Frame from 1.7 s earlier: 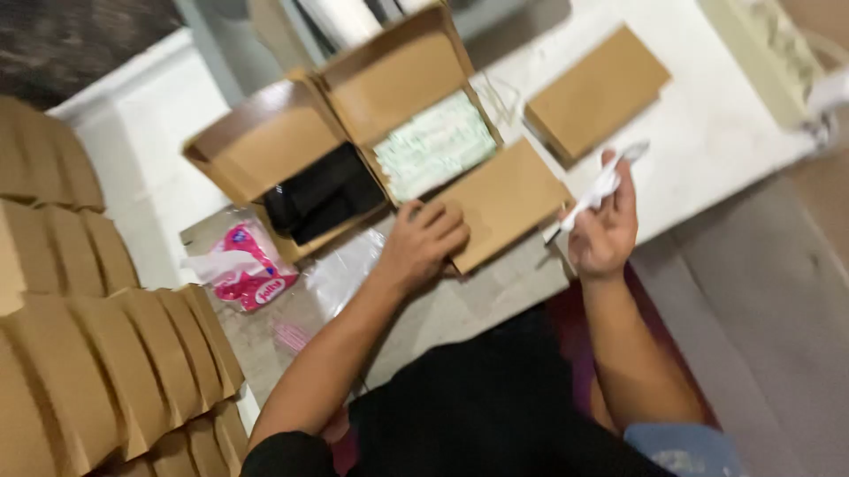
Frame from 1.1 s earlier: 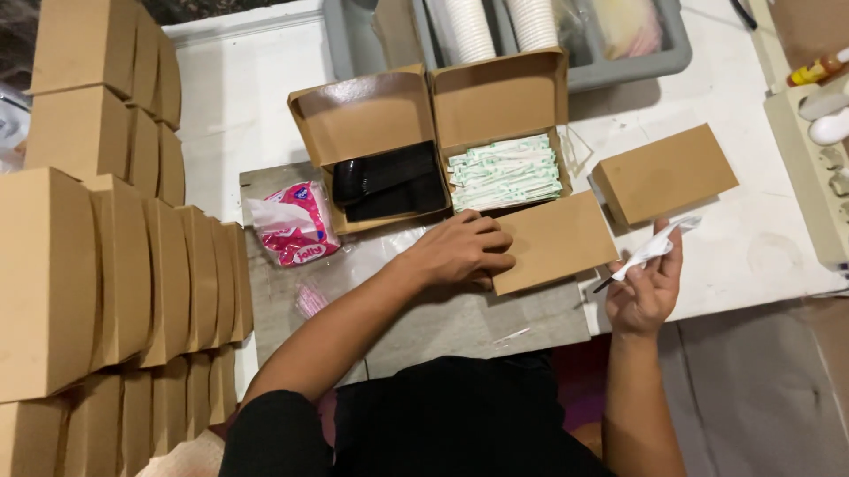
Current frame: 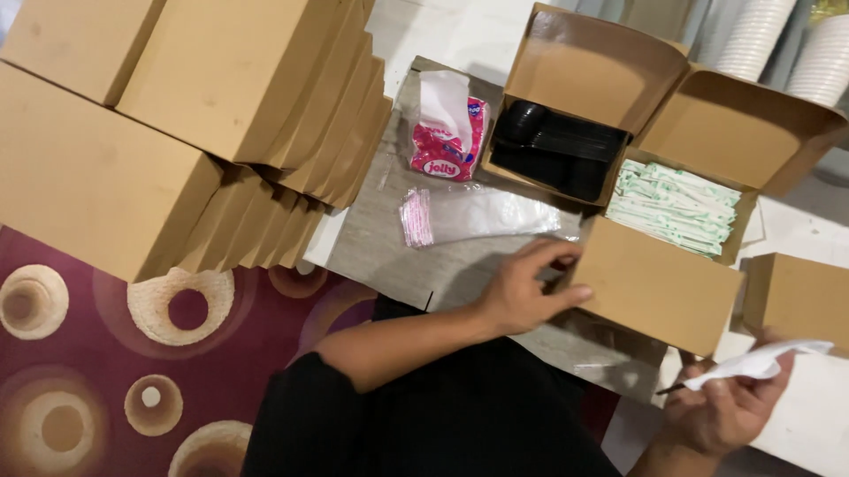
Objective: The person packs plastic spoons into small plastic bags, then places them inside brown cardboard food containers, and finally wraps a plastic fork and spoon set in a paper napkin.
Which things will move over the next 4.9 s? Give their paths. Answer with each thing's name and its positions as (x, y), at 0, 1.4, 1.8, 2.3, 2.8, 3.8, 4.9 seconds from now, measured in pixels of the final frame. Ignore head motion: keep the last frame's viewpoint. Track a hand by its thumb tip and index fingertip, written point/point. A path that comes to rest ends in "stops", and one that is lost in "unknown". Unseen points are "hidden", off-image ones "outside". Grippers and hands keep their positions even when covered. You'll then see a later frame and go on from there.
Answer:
brown cardboard food box: (655, 286) (409, 202) (186, 88) (183, 58) (183, 69) stops
plastic spoon wrapped in white napkin: (749, 363) hidden hidden hidden hidden (697, 371) (657, 297)
left hand: (584, 291)/(581, 253) (137, 413)/(97, 333) outside outside (10, 241)/outside (629, 334)/(636, 319) (634, 209)/(636, 201)

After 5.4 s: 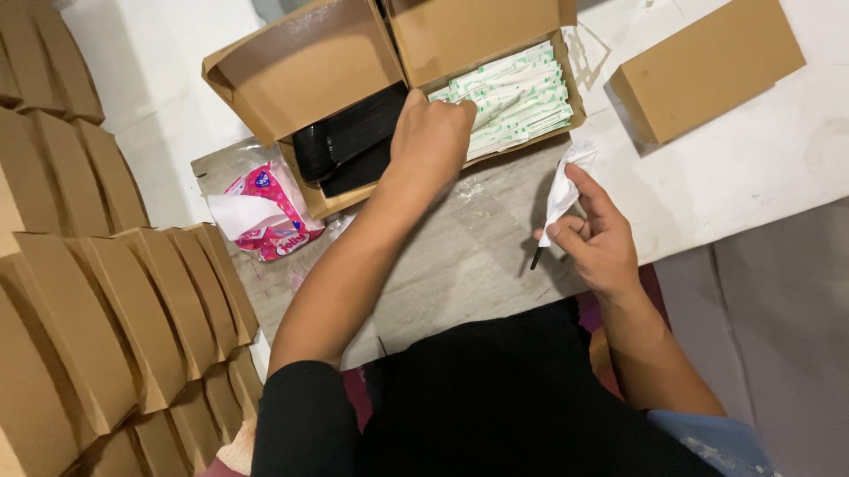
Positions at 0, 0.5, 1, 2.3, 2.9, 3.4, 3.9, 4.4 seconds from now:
plastic spoon wrapped in white napkin: (560, 199) (559, 204) (555, 201) (484, 184) (502, 187) (565, 177) (536, 208) (508, 222)
small clear plastic bag: (464, 196) (464, 196) (464, 196) (464, 196) (464, 196) (464, 196) (475, 217) (440, 213)
toothpick in green and white wrapper: hidden hidden (496, 112) (474, 218) (485, 230) (544, 216) (526, 247) (502, 260)
left hand: (442, 132)/(457, 134) (466, 132)/(466, 124) (477, 123)/(482, 116) (470, 233)/(467, 219) (488, 240)/(478, 223) (484, 240)/(480, 215) (469, 227)/(479, 201) (459, 231)/(445, 184)
right hand: (549, 228)/(570, 170) (548, 232)/(571, 174) (546, 230)/(568, 173) (485, 213)/(498, 153) (499, 214)/(521, 155) (555, 199)/(590, 141) (533, 242)/(548, 180) (509, 254)/(510, 192)

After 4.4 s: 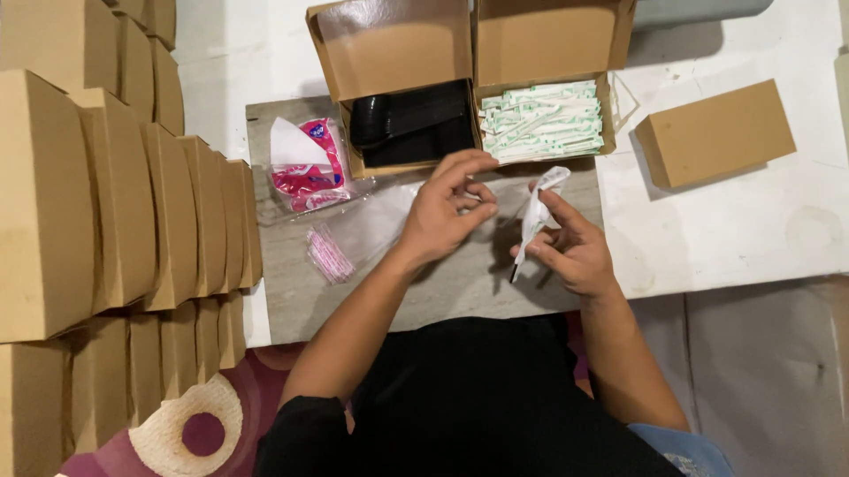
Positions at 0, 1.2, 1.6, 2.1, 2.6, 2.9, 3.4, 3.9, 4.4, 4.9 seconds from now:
plastic spoon wrapped in white napkin: (535, 220) (525, 214) (538, 211) (536, 212) (547, 191) (565, 201) (504, 246) (496, 239) (500, 235) (494, 240)
small clear plastic bag: (478, 196) (480, 190) (503, 183) (496, 203) (492, 229) (470, 162) (469, 136) (459, 140) (459, 139) (455, 152)
toothpick in green and white wrapper: (521, 254) (513, 250) (525, 252) (528, 251) (530, 228) (545, 235) (504, 277) (498, 269) stops
left hand: (496, 210)/(496, 163) (489, 196)/(476, 161) (503, 192)/(499, 147) (507, 190)/(494, 134) (495, 231)/(501, 215) (488, 193)/(481, 174) (489, 160)/(477, 148) (481, 163)/(473, 152) (495, 187)/(491, 166) (482, 177)/(488, 154)
right hand: (529, 250)/(543, 193) (521, 240)/(537, 183) (533, 234)/(549, 178) (535, 231)/(543, 182) (541, 209)/(561, 161) (551, 226)/(578, 174) (507, 277)/(515, 224) (503, 267)/(514, 234) stops

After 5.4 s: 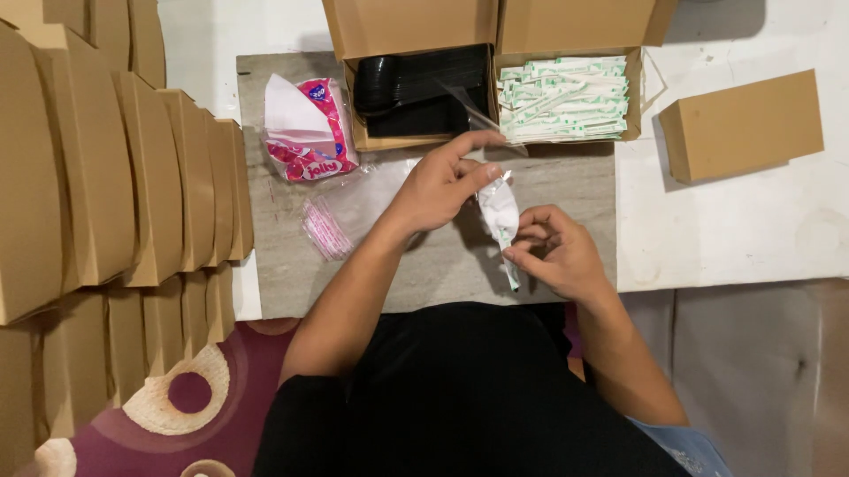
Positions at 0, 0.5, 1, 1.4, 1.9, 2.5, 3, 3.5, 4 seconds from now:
plastic spoon wrapped in white napkin: (500, 223) (513, 207) (515, 197) (511, 198) (511, 189) (511, 190) (518, 182) (520, 183) (507, 184)
toothpick in green and white wrapper: (508, 257) (517, 243) (523, 228) (518, 224) (519, 218) (522, 221) (522, 208) (524, 210) hidden
left hand: (497, 175)/(506, 141) (499, 196)/(510, 162) (501, 193)/(509, 164) (510, 185)/(516, 159) (502, 183)/(498, 164) (508, 193)/(492, 177) (502, 179)/(492, 172) (504, 199)/(496, 168) (499, 210)/(493, 164)
right hand: (509, 253)/(522, 220) (519, 240)/(531, 216) (522, 230)/(533, 208) (518, 225)/(526, 208) (522, 219)/(528, 206) (520, 217)/(526, 206) (522, 213)/(532, 201) (523, 214)/(531, 202) (516, 210)/(523, 201)

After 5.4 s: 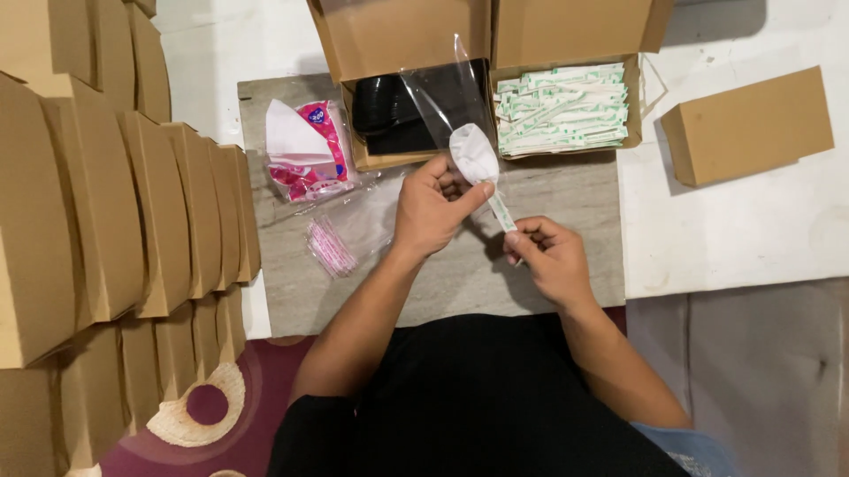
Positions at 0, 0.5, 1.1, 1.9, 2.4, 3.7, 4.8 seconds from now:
plastic spoon wrapped in white napkin: (484, 179) (477, 170) (477, 156) (514, 174) (522, 175) (530, 200) (443, 198)
small clear plastic bag: (458, 122) (471, 153) (474, 153) (514, 179) (522, 183) (530, 204) (443, 198)
toothpick in green and white wrapper: (501, 213) (490, 196) (490, 186) (510, 209) (517, 214) (516, 228) (437, 227)
left hand: (492, 186)/(477, 171) (509, 216)/(495, 201) (511, 220)/(500, 198) (514, 252)/(513, 220) (497, 248)/(508, 227) (521, 252)/(519, 245) (442, 251)/(443, 242)
right hand: (510, 235)/(510, 230) (506, 228)/(506, 227) (509, 234)/(537, 213) (549, 193)/(537, 181) (540, 192)/(550, 178) (577, 169)/(568, 176) (506, 194)/(507, 181)

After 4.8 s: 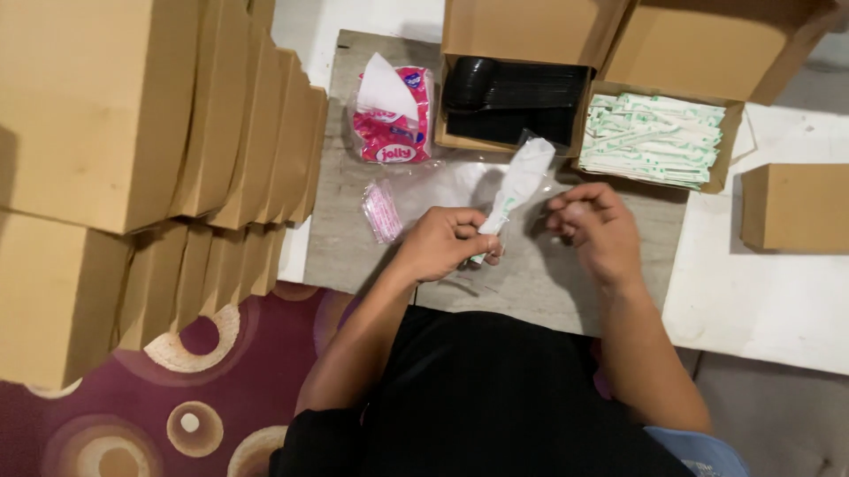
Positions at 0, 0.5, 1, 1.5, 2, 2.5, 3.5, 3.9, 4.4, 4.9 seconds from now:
brown cardboard food box: (799, 208) (799, 208) (799, 208) (799, 208) (799, 208) (799, 208) (782, 214) (779, 246) (604, 262) (613, 269)
plastic spoon wrapped in white napkin: (512, 193) (529, 190) (549, 191) (547, 193) (546, 199) (538, 198) (583, 209) (566, 208) (552, 209) (557, 198)
small clear plastic bag: (512, 193) (529, 190) (549, 194) (546, 196) (546, 201) (536, 202) (581, 211) (564, 210) (550, 211) (554, 204)
toothpick in green and white wrapper: (497, 220) (518, 215) (536, 218) (532, 218) (530, 224) (521, 225) (564, 230) (546, 227) (537, 231) (544, 225)
left hand: (496, 244)/(498, 236) (519, 240)/(518, 233) (532, 244)/(530, 235) (529, 246)/(526, 238) (528, 248)/(524, 242) (522, 247)/(520, 246) (558, 254)/(557, 252) (540, 256)/(537, 250) (538, 256)/(530, 254) (550, 246)/(537, 241)
right hand: (570, 207)/(574, 195) (541, 235)/(551, 216) (545, 246)/(553, 206) (573, 225)/(588, 191) (580, 224)/(586, 192) (745, 247)/(811, 181) (756, 269)/(836, 203) (742, 313)/(843, 238) (589, 329)/(641, 254) (598, 324)/(644, 258)

